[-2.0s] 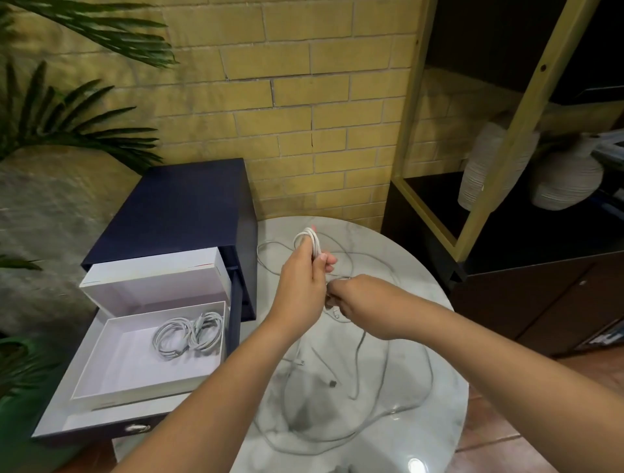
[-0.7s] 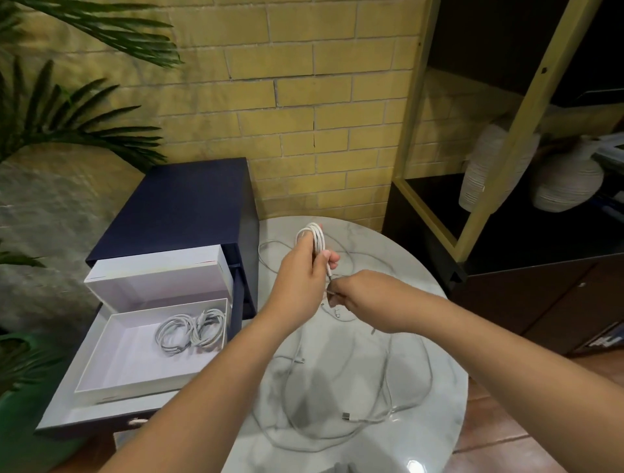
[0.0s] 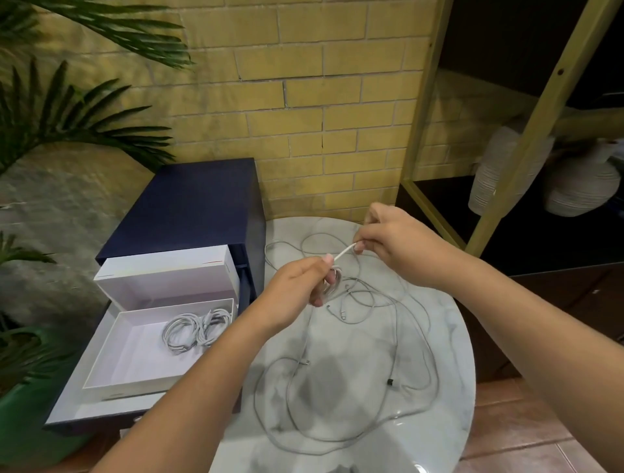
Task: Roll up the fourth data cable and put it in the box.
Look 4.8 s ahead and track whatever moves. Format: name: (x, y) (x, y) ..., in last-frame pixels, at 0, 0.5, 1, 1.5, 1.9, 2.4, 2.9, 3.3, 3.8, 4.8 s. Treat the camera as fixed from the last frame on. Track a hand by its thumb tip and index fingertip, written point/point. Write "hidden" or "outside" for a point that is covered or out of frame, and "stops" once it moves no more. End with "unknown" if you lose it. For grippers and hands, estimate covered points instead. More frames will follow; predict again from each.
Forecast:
white data cable: (331, 274) (337, 257) (314, 259) (338, 278) (342, 272) (336, 269) (332, 266) (333, 261) (335, 271) (326, 277)
left hand: (328, 254)/(333, 283) (320, 231)/(338, 251) (322, 264)/(318, 273) (333, 257)/(340, 285) (330, 242)/(334, 270) (326, 240)/(332, 266) (335, 254)/(339, 240) (326, 242)/(328, 252) (333, 255)/(332, 258) (328, 260)/(312, 278)
right hand: (356, 241)/(355, 248) (341, 265)/(334, 267) (343, 289)/(337, 300) (361, 239)/(361, 240) (353, 250)/(346, 247) (337, 271)/(327, 258) (337, 269)/(326, 259) (328, 274)/(337, 240) (355, 258)/(352, 248) (372, 268)/(369, 276)

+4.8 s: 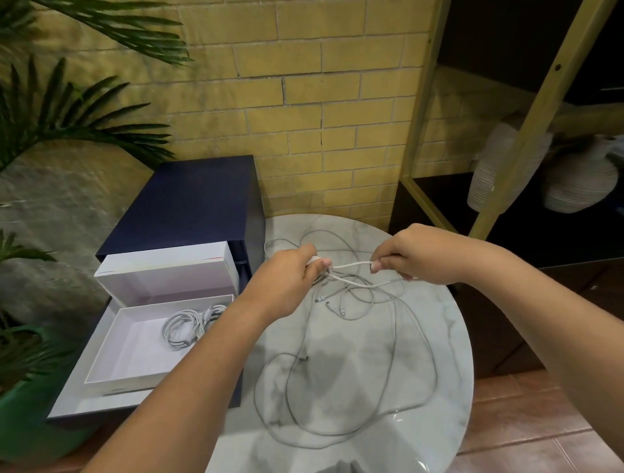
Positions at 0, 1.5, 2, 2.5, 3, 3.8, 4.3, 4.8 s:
white data cable: (325, 272) (328, 271) (331, 276) (332, 269) (332, 270) (336, 274) (335, 284) (320, 286)
left hand: (326, 255)/(310, 274) (327, 247)/(318, 272) (346, 265)/(325, 282) (327, 240)/(336, 272) (325, 246)/(329, 263) (325, 259)/(320, 262) (309, 278)/(325, 264) (298, 283)/(311, 271)
right hand: (370, 263)/(367, 271) (351, 249)/(346, 253) (365, 240)/(357, 237) (334, 271)/(328, 258) (336, 265)/(331, 248) (345, 271)/(350, 267) (346, 263)/(351, 275) (367, 278)/(365, 289)

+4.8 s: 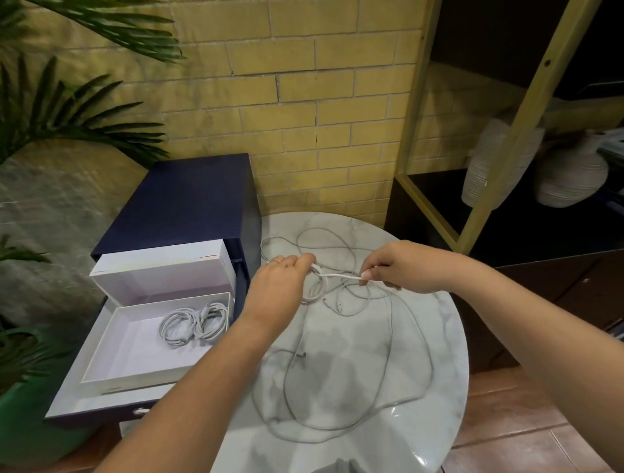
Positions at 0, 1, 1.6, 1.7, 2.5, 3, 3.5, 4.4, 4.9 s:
white data cable: (316, 282) (331, 288) (336, 276) (333, 272) (335, 280) (329, 276) (333, 277) (322, 256) (341, 283)
left hand: (294, 279)/(307, 267) (326, 269)/(312, 277) (322, 254)/(311, 266) (317, 254)/(307, 262) (326, 263)/(321, 267) (324, 266)/(318, 279) (328, 263)/(318, 273) (311, 253)/(328, 262) (335, 256)/(337, 287)
right hand: (363, 273)/(361, 285) (343, 260)/(342, 268) (345, 256)/(336, 260) (339, 253)/(332, 262) (336, 272)/(329, 248) (340, 274)/(334, 270) (338, 262)/(340, 275) (326, 262)/(315, 262) (345, 267)/(336, 271)

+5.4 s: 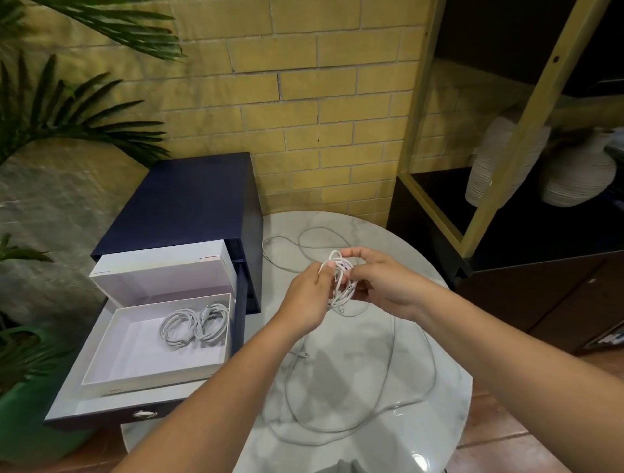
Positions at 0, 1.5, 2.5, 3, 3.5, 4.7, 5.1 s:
white data cable: (339, 279) (330, 286) (334, 295) (333, 302) (336, 303) (329, 292) (326, 272)
left hand: (329, 258)/(337, 277) (329, 266)/(330, 278) (333, 278)/(340, 291) (322, 275)/(330, 290) (326, 284)/(332, 296) (320, 267)/(317, 286) (307, 259)/(327, 263)
right hand: (346, 278)/(333, 258) (332, 278)/(326, 295) (344, 288)/(340, 295) (344, 278)/(343, 289) (345, 282)/(348, 291) (342, 261)/(340, 266) (343, 261)/(331, 267)

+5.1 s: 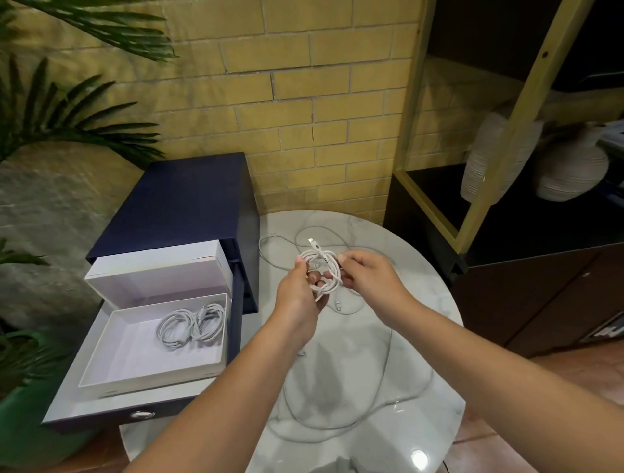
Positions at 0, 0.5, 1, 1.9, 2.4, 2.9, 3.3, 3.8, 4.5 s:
white data cable: (321, 270) (330, 270) (344, 305) (328, 291) (335, 288) (332, 294) (325, 272) (333, 271) (342, 291)
left hand: (302, 257)/(322, 261) (326, 265)/(311, 240) (338, 284)/(346, 299) (321, 275)/(330, 283) (316, 279)/(324, 277) (323, 280)/(316, 292) (312, 266)/(325, 271) (322, 264)/(326, 260) (341, 271)/(342, 285)
right hand: (338, 258)/(326, 265) (338, 268)/(340, 249) (336, 291)/(335, 269) (337, 286)/(334, 283) (340, 273)/(345, 292) (356, 272)/(352, 282) (329, 271)/(322, 272) (340, 273)/(335, 270) (341, 278)/(346, 290)

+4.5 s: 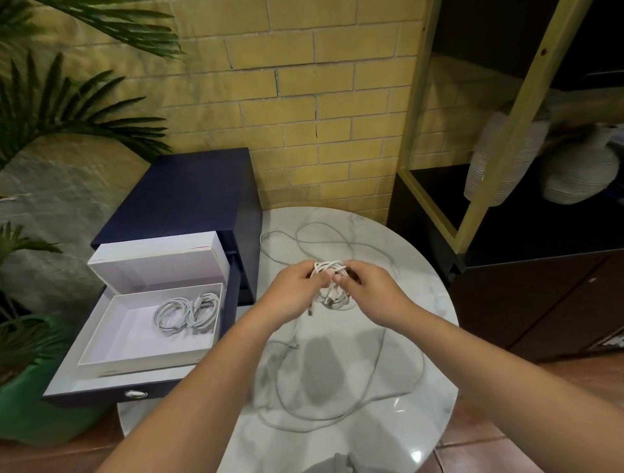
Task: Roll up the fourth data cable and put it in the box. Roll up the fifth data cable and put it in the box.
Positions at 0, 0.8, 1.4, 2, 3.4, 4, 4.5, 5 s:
white data cable: (331, 284) (264, 279) (129, 308) (133, 321) hidden (137, 321) stops
white data cable: (364, 395) (364, 395) (364, 395) (364, 395) (364, 395) (364, 395) (341, 405) (360, 280)
left hand: (330, 265)/(331, 278) (264, 260)/(259, 271) (123, 293)/(132, 294) (135, 303)/(128, 296) (165, 301)/(166, 304) (298, 366)/(305, 366) (297, 405)/(308, 391) (297, 296)/(287, 284)
right hand: (331, 272)/(336, 284) (269, 274)/(272, 274) (195, 307)/(200, 295) (204, 322)/(203, 303) (230, 311)/(232, 296) (320, 407)/(318, 403) (340, 398)/(334, 401) (353, 282)/(354, 279)

